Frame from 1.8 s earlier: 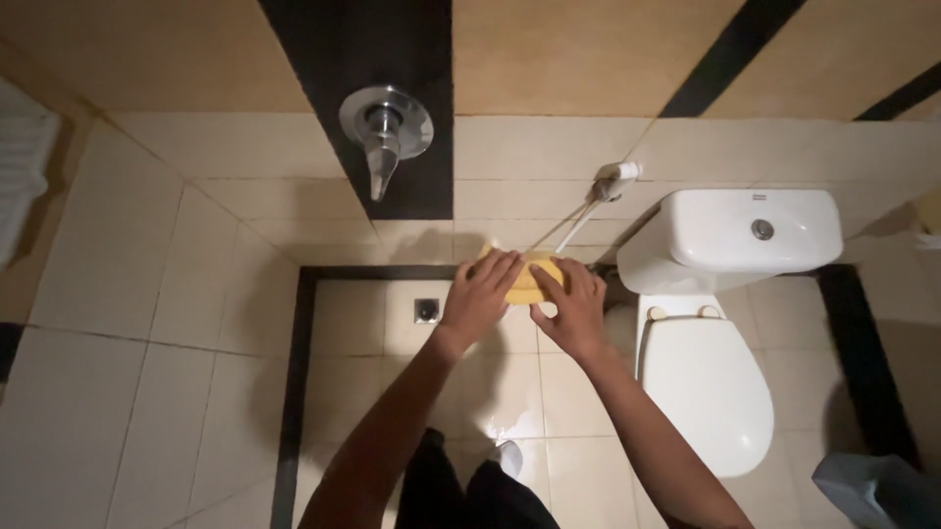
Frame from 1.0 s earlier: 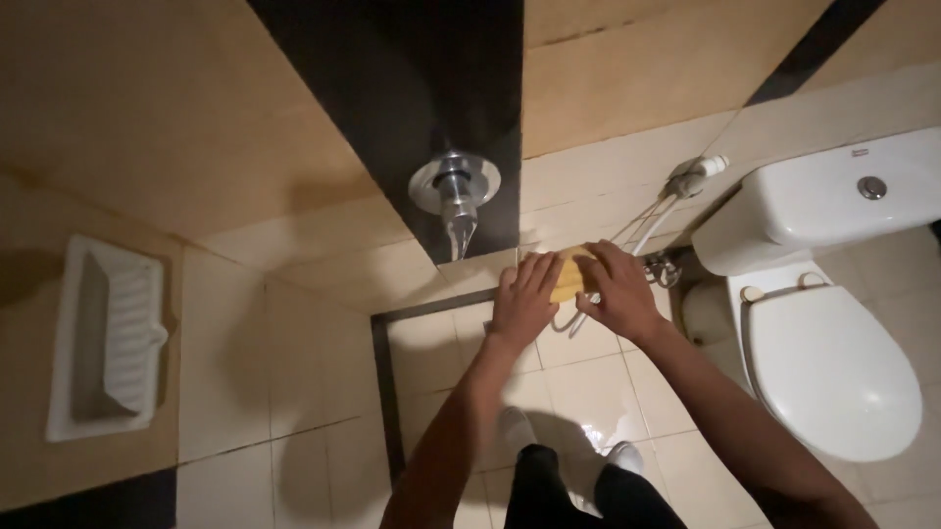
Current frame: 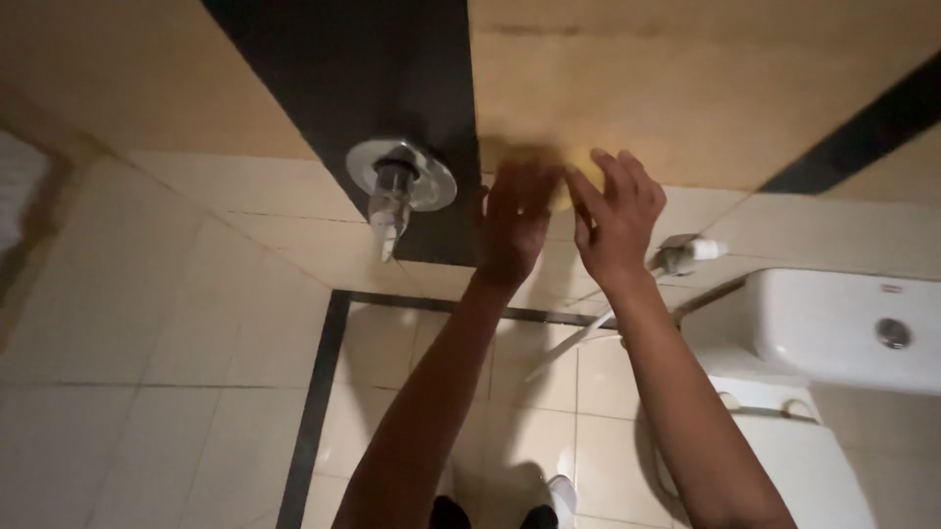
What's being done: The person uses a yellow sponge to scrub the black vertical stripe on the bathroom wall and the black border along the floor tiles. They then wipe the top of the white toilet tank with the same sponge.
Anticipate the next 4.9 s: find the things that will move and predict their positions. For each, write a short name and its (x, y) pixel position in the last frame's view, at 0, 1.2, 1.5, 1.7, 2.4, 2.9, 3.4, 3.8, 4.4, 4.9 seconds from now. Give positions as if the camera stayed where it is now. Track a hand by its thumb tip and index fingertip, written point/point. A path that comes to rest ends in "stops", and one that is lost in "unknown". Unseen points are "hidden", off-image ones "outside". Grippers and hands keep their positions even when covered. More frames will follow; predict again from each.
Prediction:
yellow sponge: (568, 176) (525, 309) (582, 273) (551, 334) (485, 366) (451, 358) (439, 362) (406, 353) (415, 370) (426, 406)
left hand: (544, 206)/(556, 171) (493, 334)/(488, 300) (485, 344)/(470, 307) (482, 373)/(497, 353) (423, 381)/(432, 357) (395, 387)/(400, 361) (368, 399)/(374, 373) (346, 418)/(348, 386) (361, 424)/(365, 392) (387, 420)/(396, 394)
right hand: (582, 203)/(569, 170) (542, 324)/(535, 310) (585, 308)/(600, 292) (574, 337)/(566, 318) (509, 362)/(497, 351) (472, 354)/(459, 347) (456, 354)/(440, 344) (435, 364)/(417, 350) (438, 370)/(418, 361) (447, 416)/(431, 382)

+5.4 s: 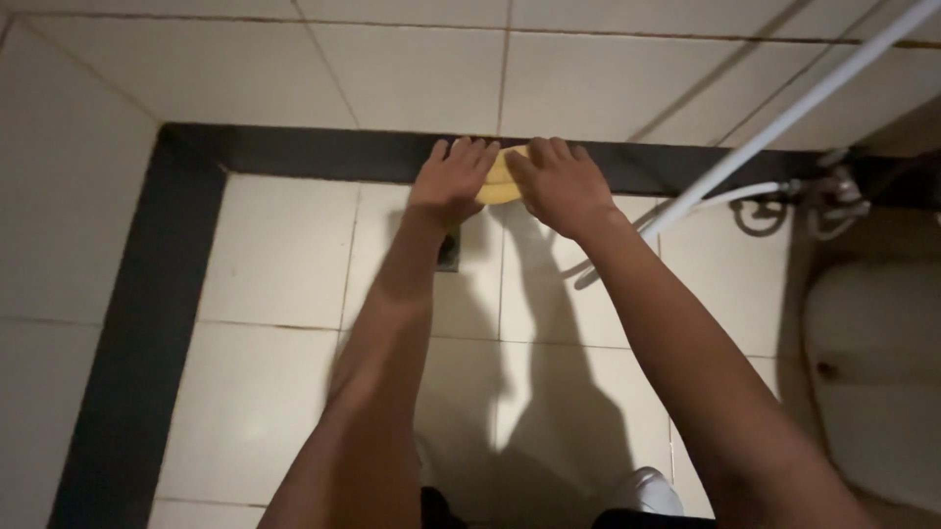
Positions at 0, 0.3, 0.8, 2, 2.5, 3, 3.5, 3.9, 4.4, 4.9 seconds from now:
yellow sponge: (503, 173) (531, 179) (556, 109) (599, 131) (522, 106) (505, 135) (489, 124) (438, 115) (451, 142) (507, 143)
left hand: (479, 200)/(494, 139) (503, 186)/(519, 148) (524, 160)/(549, 94) (565, 134)/(617, 105) (486, 120)/(528, 83) (490, 167)/(512, 114) (384, 156)/(370, 98) (377, 155)/(373, 112) (381, 178)/(370, 122) (396, 172)/(392, 117)
right hand: (529, 192)/(513, 152) (579, 175)/(566, 130) (614, 155)/(614, 136) (687, 149)/(695, 146) (643, 140)/(639, 77) (537, 166)/(514, 93) (508, 129)/(483, 109) (461, 129)/(435, 102) (470, 154)/(444, 129) (519, 156)/(498, 134)

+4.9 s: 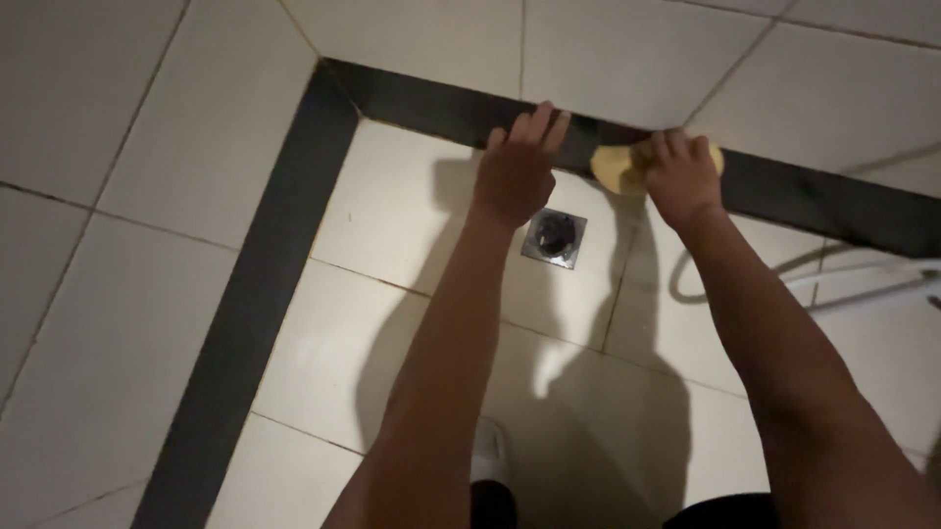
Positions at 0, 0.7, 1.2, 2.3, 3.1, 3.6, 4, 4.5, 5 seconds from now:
yellow sponge: (644, 166) (659, 145) (677, 71) (653, 129) (630, 198) (727, 172) (809, 125) (747, 164) (695, 172)
left hand: (540, 166)/(561, 113) (586, 131)/(614, 89) (578, 129)/(609, 63) (545, 127)/(565, 72) (608, 208)/(634, 162) (679, 193)/(740, 145) (745, 154)/(819, 97) (703, 176)/(759, 147) (680, 173)/(724, 150)
right hand: (652, 182)/(637, 154) (680, 159)/(668, 135) (691, 103)/(685, 66) (666, 151)/(655, 119) (649, 214)/(645, 170) (737, 247)/(742, 239) (751, 260)/(759, 255) (759, 266)/(766, 265) (744, 261)/(752, 259)

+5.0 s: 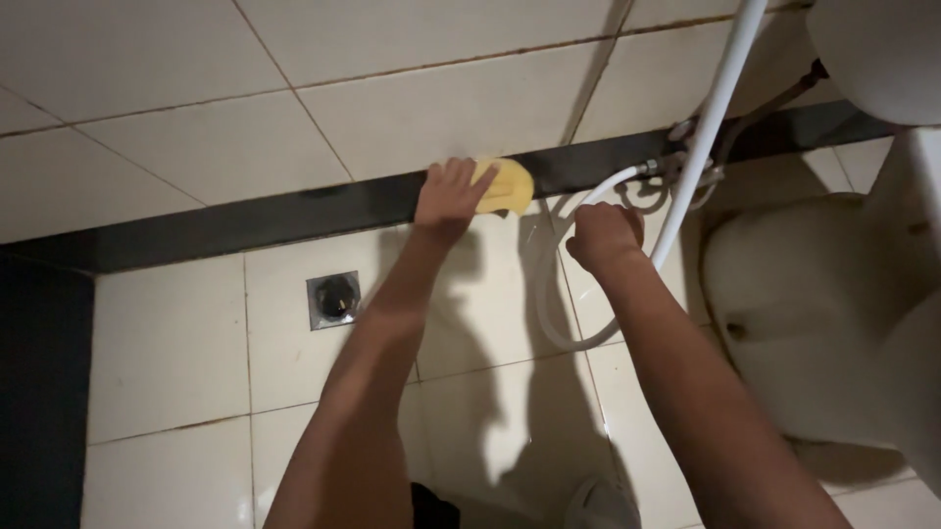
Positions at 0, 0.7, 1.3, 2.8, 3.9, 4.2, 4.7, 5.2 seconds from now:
yellow sponge: (491, 187) (501, 196) (375, 218) (339, 72) (358, 166) (334, 166) (319, 169) (348, 188)
left hand: (481, 192)/(500, 157) (496, 204)/(507, 175) (367, 220)/(377, 195) (292, 215)/(288, 166) (287, 220)/(283, 183) (294, 226)/(290, 193) (300, 234)/(291, 196) (297, 239)/(279, 197)
right hand: (580, 246)/(588, 237) (586, 253)/(604, 239) (539, 233)/(556, 213) (380, 122)/(342, 87) (379, 173)/(349, 155) (367, 183)/(337, 167) (350, 178)/(321, 164) (372, 190)/(347, 171)

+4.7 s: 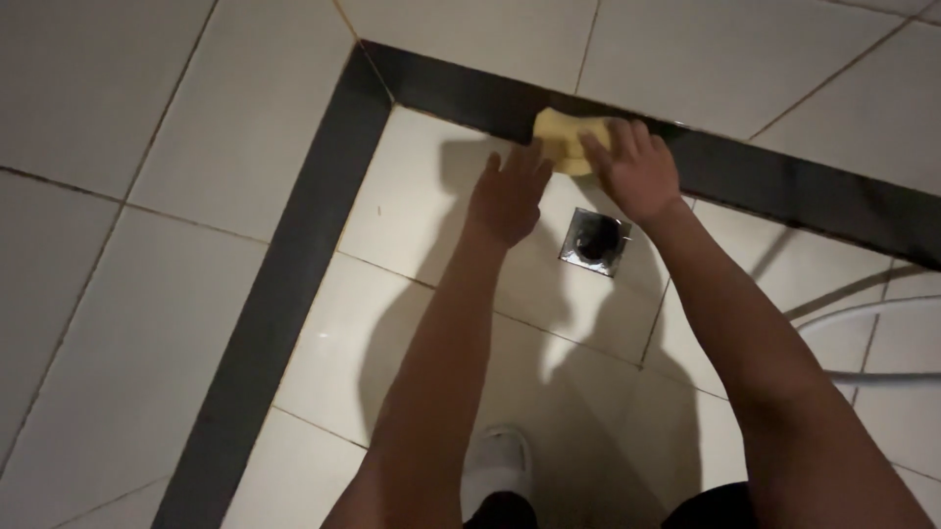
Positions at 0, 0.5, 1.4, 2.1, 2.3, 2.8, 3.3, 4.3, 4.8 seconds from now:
yellow sponge: (582, 143) (593, 174) (657, 174) (726, 68) (688, 98) (696, 92) (700, 92) (707, 83) (706, 76)
left hand: (530, 197)/(544, 157) (520, 199)/(531, 152) (536, 147)/(563, 94) (559, 142)/(597, 89) (562, 143)/(602, 87) (601, 140)/(638, 75) (628, 152)/(676, 84) (629, 146)/(684, 87) (633, 141)/(691, 87)
right hand: (606, 167)/(587, 138) (618, 189)/(603, 156) (688, 195)/(669, 160) (746, 104)/(750, 73) (711, 126)/(708, 94) (709, 137)/(713, 90) (706, 124)/(733, 91) (720, 107)/(740, 85) (709, 116)/(712, 82)

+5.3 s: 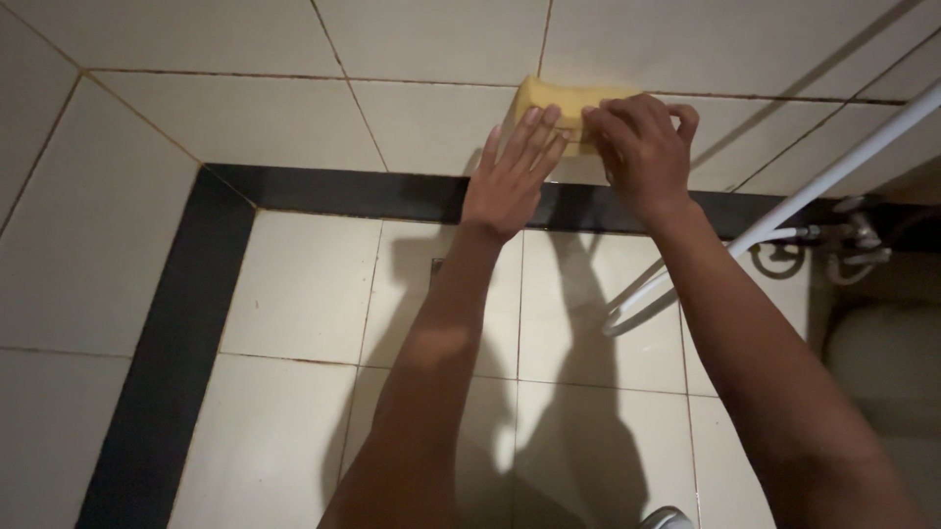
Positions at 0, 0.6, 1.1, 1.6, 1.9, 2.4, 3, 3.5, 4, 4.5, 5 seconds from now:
yellow sponge: (578, 116) (658, 15) (646, 28) (609, 91) (576, 176) (544, 191) (511, 183) (597, 197) (590, 232) (621, 212) (625, 151)
left hand: (535, 179)/(568, 128) (543, 180)/(570, 115) (533, 207)/(558, 141) (494, 212)/(507, 149) (482, 211)/(491, 158) (464, 214)/(470, 162) (469, 220)/(465, 170) (501, 203)/(501, 154) (546, 235)/(558, 171) (586, 253)/(610, 180) (586, 197)/(632, 137)
right hand: (599, 135)/(594, 120) (668, 74)/(690, 12) (664, 75)/(667, 25) (628, 132)/(621, 94) (604, 196)/(575, 157) (564, 191)/(542, 168) (546, 192)/(531, 173) (624, 194)/(614, 176) (611, 248)/(590, 210) (647, 240)/(637, 187) (679, 222)/(690, 164)

